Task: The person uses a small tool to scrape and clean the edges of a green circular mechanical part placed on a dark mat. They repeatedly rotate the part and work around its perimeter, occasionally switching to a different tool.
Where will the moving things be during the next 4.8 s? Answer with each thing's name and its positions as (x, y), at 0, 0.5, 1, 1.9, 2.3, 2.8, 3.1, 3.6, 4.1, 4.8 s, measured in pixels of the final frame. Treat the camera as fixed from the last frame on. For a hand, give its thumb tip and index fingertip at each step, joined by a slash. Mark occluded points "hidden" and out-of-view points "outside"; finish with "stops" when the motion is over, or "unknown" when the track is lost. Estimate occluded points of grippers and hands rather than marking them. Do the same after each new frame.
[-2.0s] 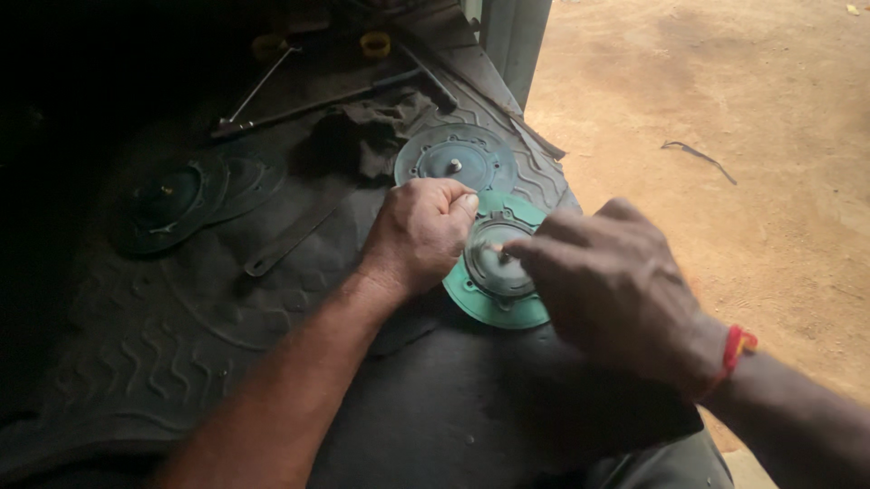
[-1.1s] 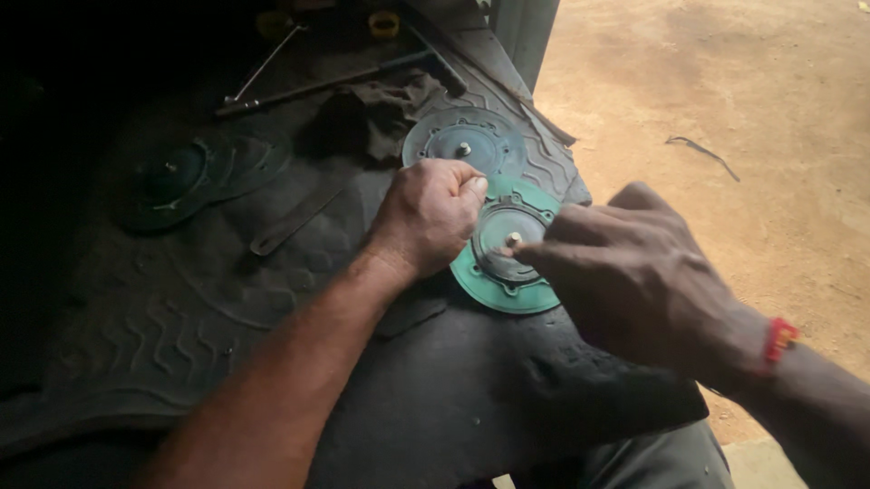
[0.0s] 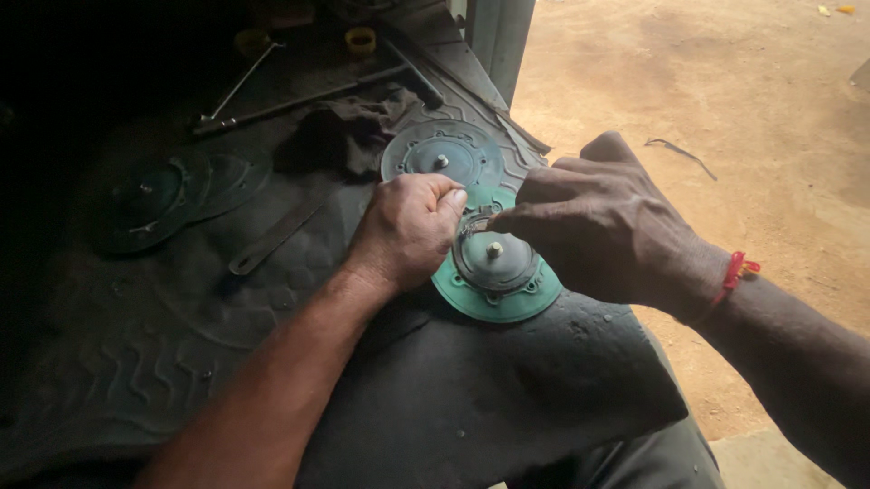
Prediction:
bright green circular diaphragm with metal center: (495, 254) (497, 253) (495, 253) (494, 250) (485, 239) (474, 238) (472, 239) (472, 236) stops
small wire brush with dark handle: (492, 224) (518, 215) (546, 229) (570, 261) (580, 266) (604, 260) (553, 235) (545, 250) (528, 290) (542, 275)
left hand: (460, 192)/(464, 206) (463, 194)/(466, 205) (459, 192)/(462, 204) (458, 188)/(457, 196) (446, 173)/(447, 174) (458, 203)/(437, 181) (456, 202)/(433, 182) (457, 198)/(434, 177) (457, 194)/(434, 172) (460, 195)/(435, 170)
right hand: (527, 235)/(497, 234) (554, 221)/(524, 223) (584, 240)/(551, 237) (599, 265)/(576, 267) (601, 289)/(593, 288) (598, 279)/(591, 260) (560, 247)/(548, 240) (552, 261)/(538, 258) (548, 313)/(514, 283) (553, 300)/(534, 276)

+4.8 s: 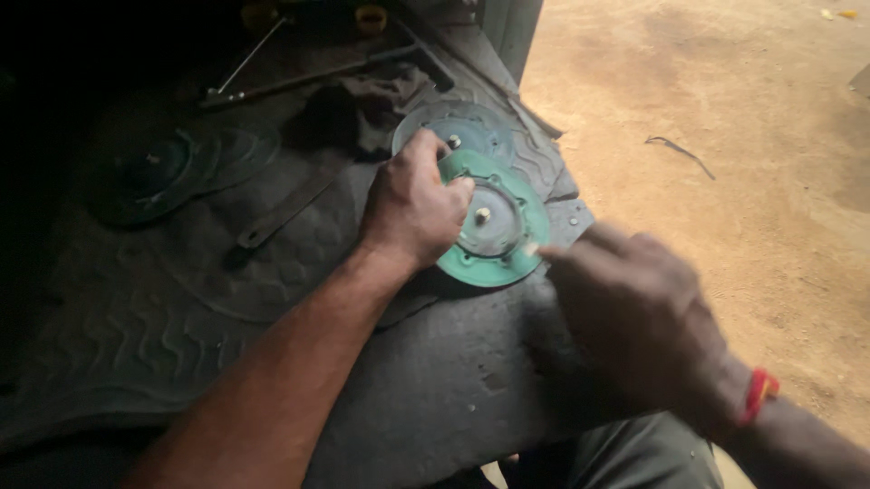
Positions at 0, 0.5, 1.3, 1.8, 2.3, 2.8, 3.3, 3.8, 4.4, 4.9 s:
bright green circular diaphragm with metal center: (484, 217) (483, 219) (499, 229) (497, 222) (493, 221) (491, 222) (490, 221) (475, 220) stops
small wire brush with dark handle: (548, 254) (524, 259) (374, 258) (280, 258) stops
dark cloth rag: (367, 110) (367, 110) (367, 110) (342, 115) (419, 74) (618, 168) (538, 201) (487, 208) (528, 222) (537, 232)
left hand: (468, 177)/(443, 152) (471, 176)/(447, 147) (489, 194)/(464, 193) (486, 182)/(462, 160) (476, 171)/(459, 153) (474, 169)/(454, 151) (471, 168)/(454, 155) (456, 167)/(445, 163) stops
right hand: (557, 280)/(540, 256) (552, 295)/(522, 267) (301, 153)/(311, 134) (367, 79)/(372, 55) outside outside (562, 197)/(548, 127) (498, 231)/(484, 146) (511, 314)/(499, 179) (522, 344)/(513, 190)

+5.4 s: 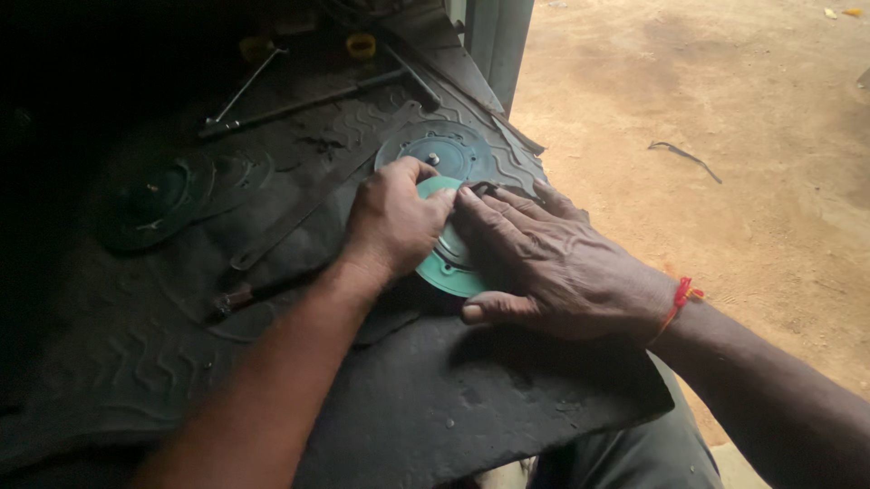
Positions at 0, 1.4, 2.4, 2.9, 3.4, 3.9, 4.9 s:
dark cloth rag: (487, 197) (483, 199) (494, 210) (503, 216) (491, 191) (508, 214) (511, 212)
left hand: (446, 192)/(430, 178) (444, 190)/(431, 178) (451, 197)/(411, 180) (438, 183)/(415, 173) (440, 186)/(419, 168) (439, 188)/(417, 173) (438, 187)/(440, 181)
right hand: (475, 320)/(469, 193) (470, 320)/(463, 192) (490, 323)/(474, 204) (490, 336)/(482, 195) (486, 318)/(482, 185) (510, 354)/(494, 215) (503, 353)/(490, 213)

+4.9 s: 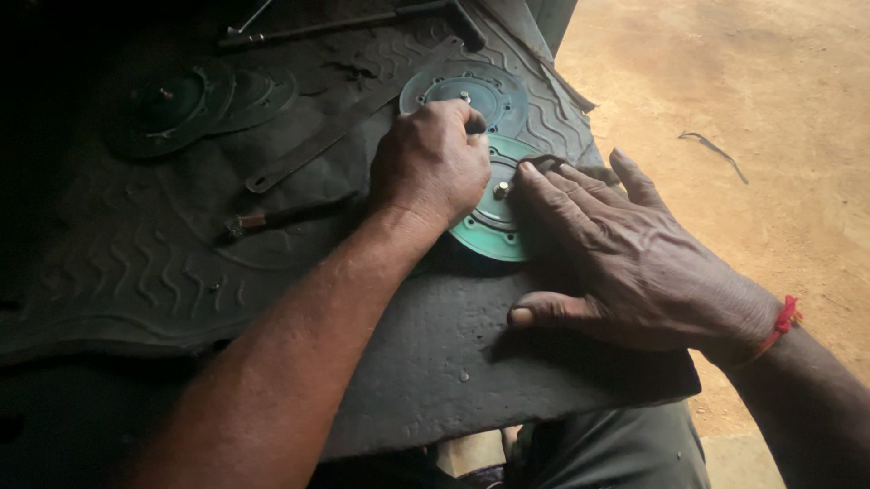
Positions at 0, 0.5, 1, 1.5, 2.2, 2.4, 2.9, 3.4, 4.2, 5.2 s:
bright green circular diaphragm with metal center: (502, 196) (503, 194) (505, 195) (504, 202) (506, 205) (506, 205) (507, 209) (506, 212) stops
dark cloth rag: (560, 170) (562, 168) (562, 168) (563, 169) (565, 161) (556, 160) (573, 176) (564, 171) (546, 151) (604, 199)
left hand: (480, 136)/(481, 130) (482, 136)/(479, 130) (482, 138)/(479, 129) (502, 151)/(468, 129) (498, 153)/(476, 126) (496, 151)/(477, 134) (490, 145)/(475, 134) (507, 159)/(475, 137) (500, 155)/(477, 143) (491, 151)/(470, 137)
right hand: (527, 320)/(534, 170) (524, 322)/(536, 169) (526, 321)/(538, 170) (529, 322)/(534, 169) (533, 313)/(533, 157) (524, 309)/(527, 159) (540, 336)/(538, 172) (531, 325)/(526, 168) (527, 289)/(524, 149) (556, 380)/(555, 196)

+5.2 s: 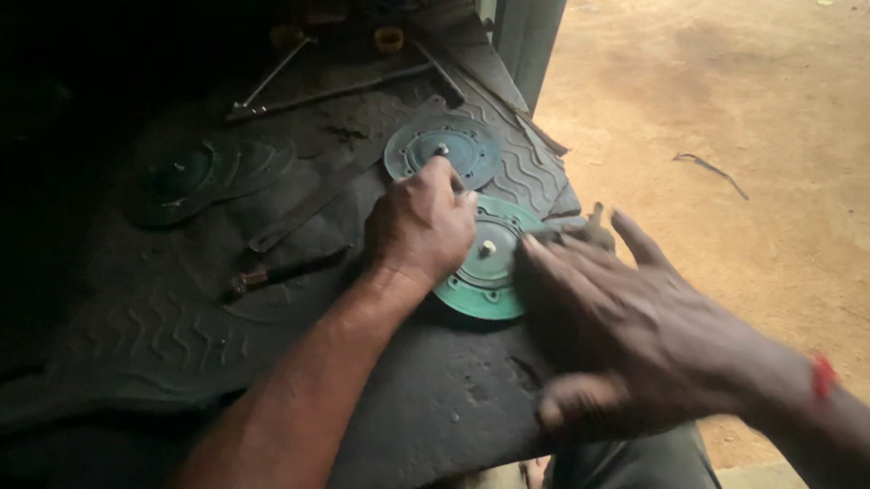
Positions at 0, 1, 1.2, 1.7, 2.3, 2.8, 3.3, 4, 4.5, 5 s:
bright green circular diaphragm with metal center: (488, 254) (475, 253) (477, 246) (475, 252) (478, 246) (477, 240) (477, 228) (485, 255) (486, 247) (489, 245)
dark cloth rag: (572, 238) (534, 197) (525, 227) (531, 237) (548, 250) (544, 248) (601, 269) (578, 226) (520, 252) (509, 193)
left hand: (472, 195)/(453, 183) (490, 205)/(454, 183) (479, 195)/(453, 178) (478, 193)/(451, 180) (477, 192)/(453, 172) (474, 189)/(450, 179) (471, 187)/(442, 161) (485, 207)/(462, 188) (472, 186)/(465, 185) (470, 181)/(461, 177)
right hand: (543, 410)/(531, 235) (541, 227)/(520, 186) (485, 330)/(494, 216) (501, 335)/(487, 231) (523, 355)/(506, 247) (543, 316)/(513, 264) (623, 274)/(600, 234) (583, 217)/(565, 202) (516, 250)/(517, 253) (528, 194)/(520, 197)

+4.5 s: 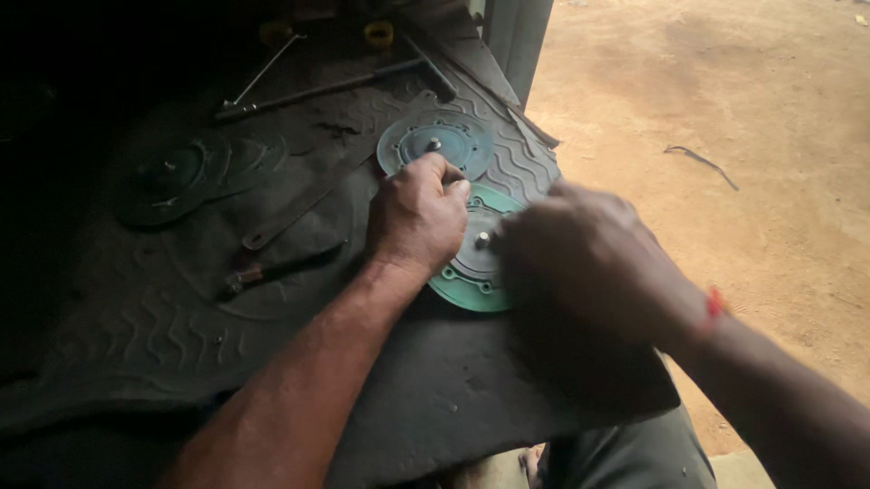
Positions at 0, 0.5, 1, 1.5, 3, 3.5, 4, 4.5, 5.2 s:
dark cloth rag: (517, 249) (504, 190) (529, 307) (575, 278) (556, 240) (547, 293) (499, 259) (551, 225) (498, 256)
left hand: (466, 184)/(460, 183) (465, 179)/(455, 175) (453, 171)/(446, 170) (481, 181)/(469, 187) (462, 181)/(446, 173) (465, 179)/(448, 172) (468, 181)/(461, 171) (472, 185)/(467, 174) (472, 188)/(471, 179)
right hand: (512, 247)/(513, 250) (522, 191)/(515, 194) (553, 314)/(523, 296) (587, 284)/(570, 261) (557, 249)/(518, 222) (553, 292)/(527, 292) (500, 291)/(467, 289) (528, 263)/(495, 242) (509, 275)/(471, 283)

